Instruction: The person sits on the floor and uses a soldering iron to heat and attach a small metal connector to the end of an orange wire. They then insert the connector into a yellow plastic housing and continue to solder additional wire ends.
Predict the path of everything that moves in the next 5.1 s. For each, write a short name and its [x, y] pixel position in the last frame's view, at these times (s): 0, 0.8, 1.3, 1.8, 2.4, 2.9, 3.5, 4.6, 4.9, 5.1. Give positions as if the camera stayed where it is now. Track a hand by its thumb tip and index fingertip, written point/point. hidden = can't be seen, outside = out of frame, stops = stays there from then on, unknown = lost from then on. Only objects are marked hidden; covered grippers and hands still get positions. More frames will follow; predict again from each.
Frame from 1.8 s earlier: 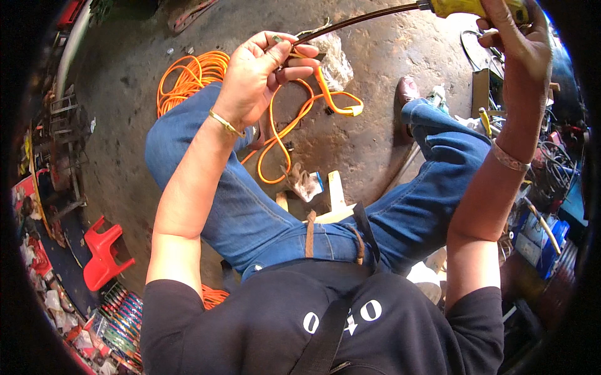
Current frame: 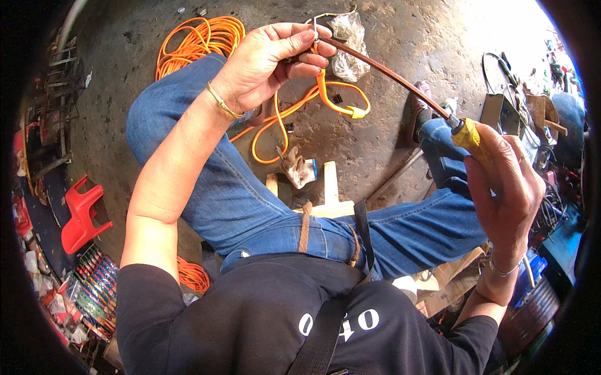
yellow-handled screwdriver: [439, 111] [440, 117] [425, 127] [419, 135] [445, 112] [438, 122] [514, 95] [443, 163] stops
orange electrical cable: [321, 84] [319, 74] [322, 69] [321, 67] [325, 68] [322, 56] [351, 92] [329, 105] stops
small metal plug pin: [315, 32] [302, 5] [307, 3] [304, 5] [301, 6] outside [327, 21] [319, 49] stops
left hand: [306, 31]/[326, 34] [288, 12]/[306, 9] [301, 12]/[319, 12] outside [297, 10]/[314, 8] outside [313, 28]/[335, 29] [307, 49]/[323, 50] stops
right hand: [479, 157]/[483, 128] [468, 168]/[473, 136] [456, 180]/[451, 161] [460, 173]/[422, 185] [476, 174]/[494, 154] [477, 181]/[483, 140] [532, 143]/[530, 109] [466, 217]/[478, 181] [472, 217]/[485, 176] [471, 219]/[482, 178]

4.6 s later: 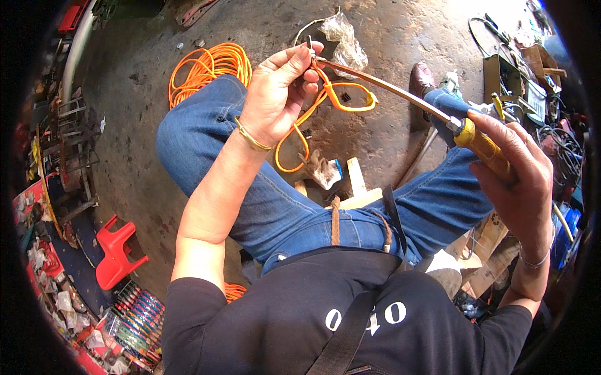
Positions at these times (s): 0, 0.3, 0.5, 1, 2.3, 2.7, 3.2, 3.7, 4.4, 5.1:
yellow-handled screwdriver: [445, 117] [447, 112] [445, 115] [449, 115] [422, 134] [507, 58] [383, 43] [383, 48] [392, 47] [366, 49]
orange electrical cable: [332, 94] [331, 93] [331, 93] [326, 94] [326, 104] [322, 81] [359, 92] [368, 104] [369, 99] [365, 108]
small metal plug pin: [311, 48] [310, 47] [311, 47] [311, 47] [304, 50] [316, 47] [329, 44] [336, 50] hidden hidden
left hand: [300, 50]/[314, 48] [299, 50]/[313, 46] [299, 49]/[315, 47] [300, 49]/[316, 46] [294, 55]/[307, 50] [287, 38]/[301, 34] [307, 44]/[332, 44] [330, 59]/[336, 60] [353, 79]/[350, 76] [325, 58]/[331, 61]
right hand: [483, 165]/[480, 122] [488, 163]/[483, 112] [488, 165]/[481, 116] [494, 164]/[484, 117] [458, 167]/[442, 146] [466, 115]/[460, 91] [350, 74]/[359, 69] [360, 69]/[359, 69] [366, 61]/[362, 64] [347, 75]/[351, 71]

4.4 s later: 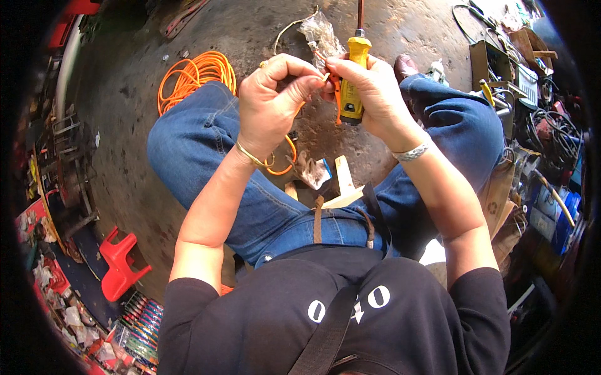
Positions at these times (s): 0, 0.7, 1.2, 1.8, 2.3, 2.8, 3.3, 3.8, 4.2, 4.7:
yellow-handled screwdriver: [359, 43] [333, 49] [347, 41] [331, 46] [330, 46] [329, 46] [332, 43] [326, 52] [330, 55] [332, 57]
orange electrical cable: [338, 98] [336, 108] [344, 101] [307, 93] [308, 94] [309, 94] [312, 92] [312, 92] [312, 93] [295, 116]
small metal plug pin: hidden hidden [278, 67] [280, 63] [288, 66] [290, 71] [295, 67] [297, 74] [300, 74] [303, 77]
left hand: [318, 81]/[315, 78] [291, 63]/[298, 65] [262, 51]/[279, 41] [269, 58]/[277, 46] [274, 61]/[280, 54] [280, 61]/[286, 57] [282, 62]/[291, 56] [286, 70]/[294, 66] [292, 73]/[300, 67] [296, 77]/[302, 71]
right hand: [332, 61]/[330, 64] [316, 77]/[321, 72] [323, 71]/[327, 67] [315, 76]/[322, 69] [318, 78]/[324, 72] [318, 78]/[325, 71] [322, 74]/[330, 61] [321, 78]/[331, 63] [321, 80]/[330, 60] [325, 80]/[335, 61]

